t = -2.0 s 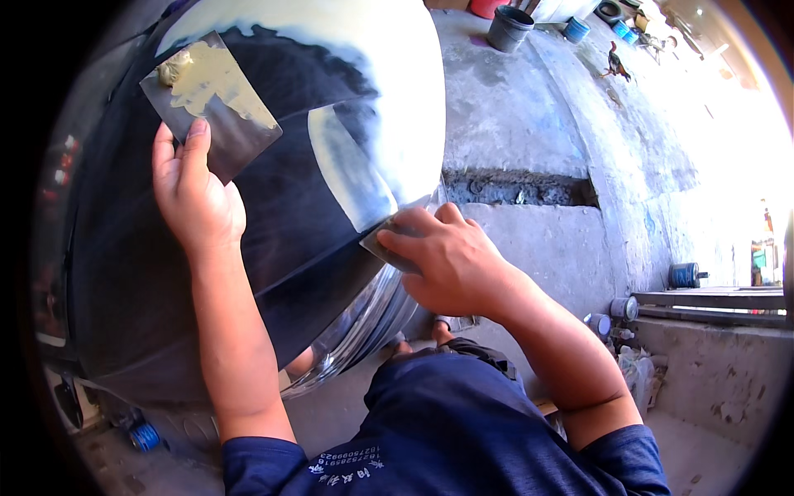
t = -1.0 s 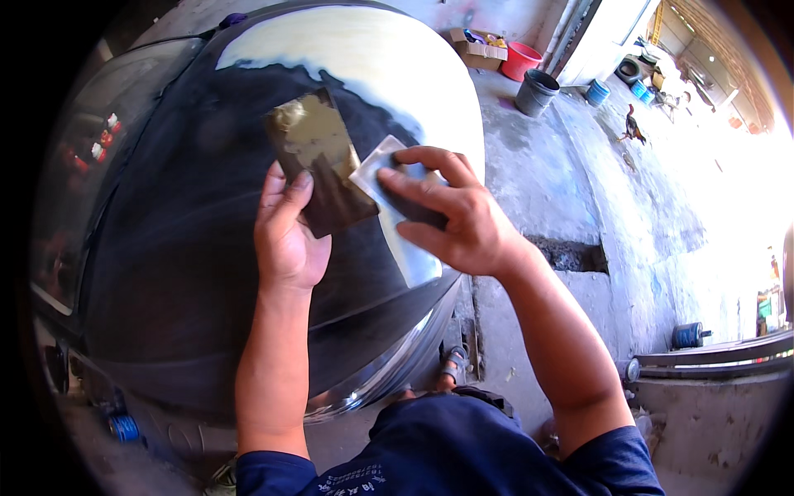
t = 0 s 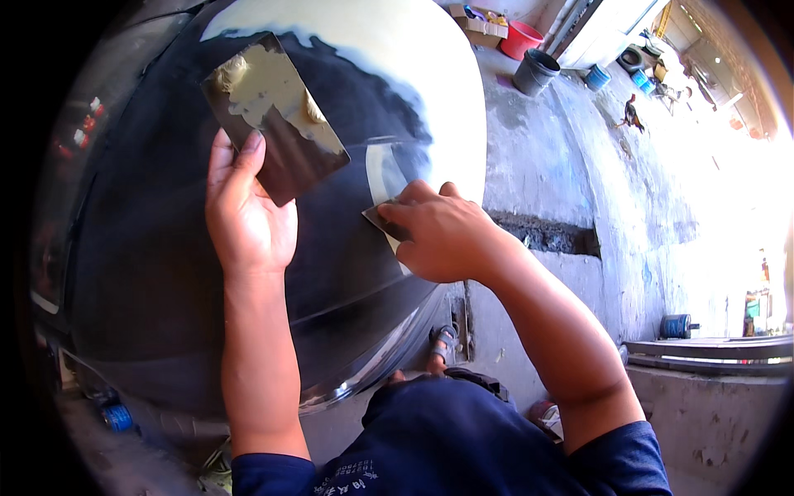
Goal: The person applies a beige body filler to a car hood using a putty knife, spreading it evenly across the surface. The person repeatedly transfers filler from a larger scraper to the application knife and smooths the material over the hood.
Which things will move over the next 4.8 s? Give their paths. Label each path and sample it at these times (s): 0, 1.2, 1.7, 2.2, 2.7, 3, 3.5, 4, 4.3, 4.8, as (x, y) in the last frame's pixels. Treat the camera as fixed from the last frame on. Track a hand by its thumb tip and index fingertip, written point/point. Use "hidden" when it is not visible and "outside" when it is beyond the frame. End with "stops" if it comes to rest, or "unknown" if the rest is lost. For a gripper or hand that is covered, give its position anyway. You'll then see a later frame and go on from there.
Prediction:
large metal scraper with beige filler: (275, 119) (294, 125) (306, 121) (341, 138) (290, 129) (288, 130) (294, 129) stops
small gray putty knife: (387, 221) (380, 202) (428, 285) (416, 142) (444, 161) (414, 153) (405, 164) (414, 151) (401, 166) (400, 174)
left hand: (249, 136)/(250, 104) (269, 143)/(273, 105) (287, 138)/(289, 109) (330, 157)/(328, 125) (279, 145)/(275, 118) (279, 149)/(272, 119) (281, 150)/(275, 118) (283, 156)/(276, 124) (285, 155)/(277, 123) (289, 149)/(279, 121)
right hand: (415, 246)/(391, 214) (405, 223)/(383, 197) (453, 315)/(423, 273) (424, 197)/(410, 150) (454, 177)/(440, 159) (429, 172)/(420, 156) (422, 173)/(410, 159) (421, 166)/(410, 154) (419, 177)/(408, 165) (418, 186)/(406, 174)

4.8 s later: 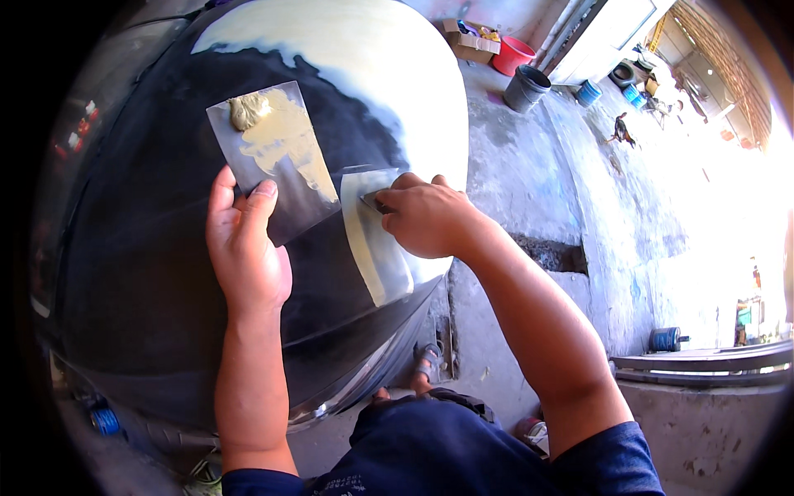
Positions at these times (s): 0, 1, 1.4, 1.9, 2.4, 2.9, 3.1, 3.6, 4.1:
large metal scraper with beige filler: (273, 161) (276, 163) (274, 164) (304, 172) (276, 162) (274, 159) (284, 159) (290, 164) (331, 181)
small gray putty knife: (377, 202) (413, 278) (418, 299) (417, 255) (424, 178) (379, 226) (395, 266) (426, 292) (384, 154)
left hand: (262, 184)/(254, 153) (260, 182)/(261, 149) (258, 183)/(258, 152) (281, 192)/(285, 153) (254, 190)/(257, 145) (249, 181)/(252, 144) (261, 179)/(265, 140) (271, 183)/(273, 148) (325, 201)/(324, 162)
right hand: (394, 216)/(384, 201) (427, 306)/(418, 276) (428, 326)/(420, 294) (420, 303)/(422, 250) (423, 201)/(419, 164) (397, 250)/(387, 224) (410, 295)/(399, 260) (437, 329)/(425, 290) (389, 213)/(378, 153)

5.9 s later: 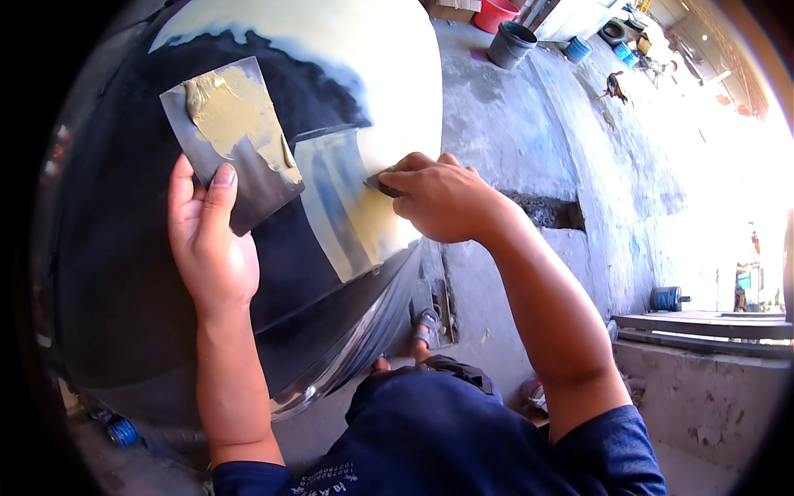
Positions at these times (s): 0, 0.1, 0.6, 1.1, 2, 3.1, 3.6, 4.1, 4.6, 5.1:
large metal scraper with beige filler: (232, 144) (233, 143) (235, 143) (250, 157) (220, 161) (233, 150) (224, 155) (221, 154) (224, 159) (230, 157)
small gray putty knife: (385, 184) (392, 202) (414, 247) (461, 254) (389, 125) (423, 247) (389, 153) (444, 239) (429, 256) (421, 263)
left hand: (220, 172)/(218, 133) (219, 169)/(219, 132) (219, 166)/(217, 133) (235, 186)/(233, 145) (203, 195)/(199, 149) (210, 182)/(215, 138) (200, 190)/(201, 147) (194, 189)/(198, 148) (201, 187)/(204, 147) (203, 187)/(208, 147)
right hand: (406, 201)/(389, 180) (415, 220)/(397, 197) (432, 276)/(414, 244) (462, 291)/(454, 251) (403, 142)/(390, 121) (436, 279)/(421, 239) (409, 167)/(396, 148) (461, 267)/(441, 238) (442, 292)/(425, 256) (430, 302)/(415, 266)

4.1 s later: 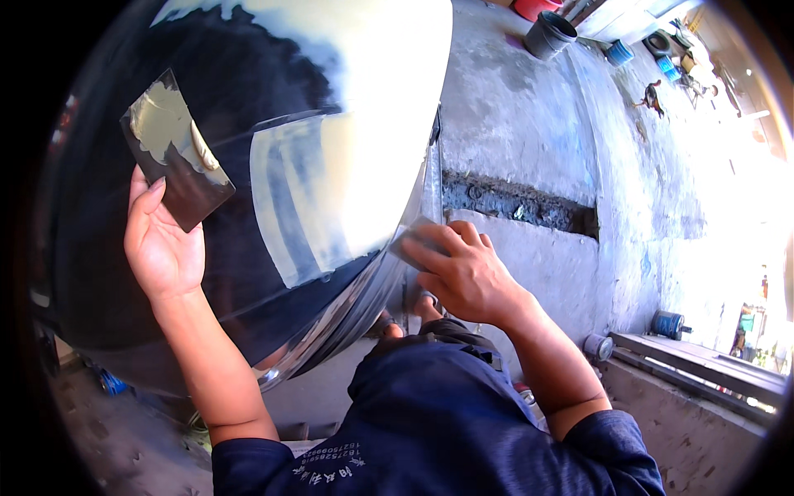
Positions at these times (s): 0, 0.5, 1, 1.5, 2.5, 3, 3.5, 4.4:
large metal scraper with beige filler: (177, 149) (181, 153) (185, 152) (187, 153) (192, 150) stops
small gray putty knife: (416, 243) (394, 262) (385, 268) (367, 273) (357, 280) (356, 282) (356, 290) (372, 271)
left hand: (150, 188)/(158, 143) (157, 184)/(164, 141) (157, 186)/(166, 142) (161, 185)/(170, 141) (167, 182)/(175, 137) (166, 183)/(174, 137) (167, 183)/(174, 139) (172, 183)/(180, 140)
right hand: (431, 277)/(412, 242) (405, 302)/(387, 263) (390, 310)/(375, 271) (369, 314)/(360, 274) (358, 322)/(351, 281) (356, 323)/(349, 282) (359, 329)/(348, 290) (376, 313)/(362, 277)

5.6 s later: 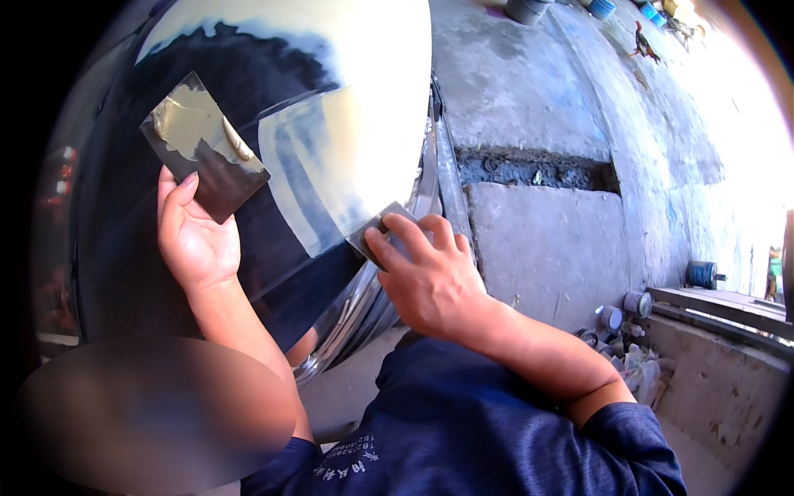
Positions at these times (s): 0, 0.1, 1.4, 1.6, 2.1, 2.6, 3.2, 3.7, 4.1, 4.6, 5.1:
large metal scraper with beige filler: (203, 146) (205, 145) (255, 159) (265, 137) (215, 75) (214, 80) (223, 75) (232, 71) (237, 70) (258, 84) (234, 89)
small gray putty knife: (381, 236) (384, 240) (421, 126) (385, 140) (412, 94) (373, 97) (374, 107) (411, 151) (427, 187) (358, 101) (374, 85)
left hand: (185, 178)/(187, 139) (185, 177)/(189, 137) (257, 204)/(238, 149) (279, 182)/(256, 132) (208, 103)/(198, 74) (204, 108)/(194, 81) unknown
right hand: (397, 275)/(376, 235) (397, 279)/(378, 239) (428, 189)/(404, 134) (416, 193)/(382, 150) (426, 109)/(410, 89) (384, 108)/(380, 97) (396, 116)/(380, 107) (439, 172)/(410, 152) (454, 212)/(425, 183) (379, 154)/(349, 94) (391, 97)/(378, 83)

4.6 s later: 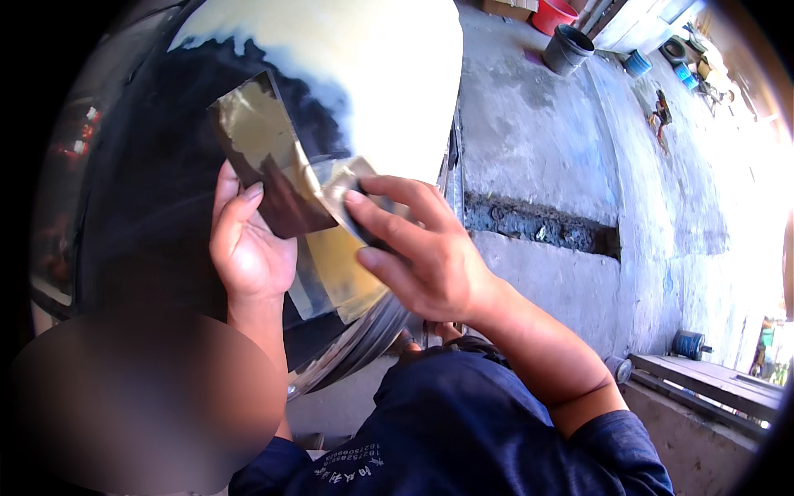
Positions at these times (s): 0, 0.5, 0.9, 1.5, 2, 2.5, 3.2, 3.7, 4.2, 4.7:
large metal scraper with beige filler: (272, 155) (248, 152) (254, 150) (256, 150) (254, 150) (268, 141) (356, 133) (262, 108) (263, 109) (268, 109)
small gray putty knife: (362, 202) (388, 155) (387, 229) (429, 270) (398, 159) (416, 247) (438, 157) (443, 172) (419, 174) (417, 192)
left hand: (246, 193)/(255, 136) (224, 185)/(230, 136) (226, 181)/(235, 136) (229, 181)/(237, 135) (229, 181)/(236, 133) (243, 173)/(252, 125) (347, 165)/(342, 114) (249, 132)/(249, 95) stops
right hand: (374, 255)/(354, 197) (402, 174)/(394, 151) (410, 253)/(390, 222) (441, 296)/(425, 259) (412, 175)/(404, 155) (435, 277)/(414, 244) (451, 213)/(434, 167) (457, 193)/(444, 166) (439, 188)/(424, 168) (438, 212)/(422, 189)

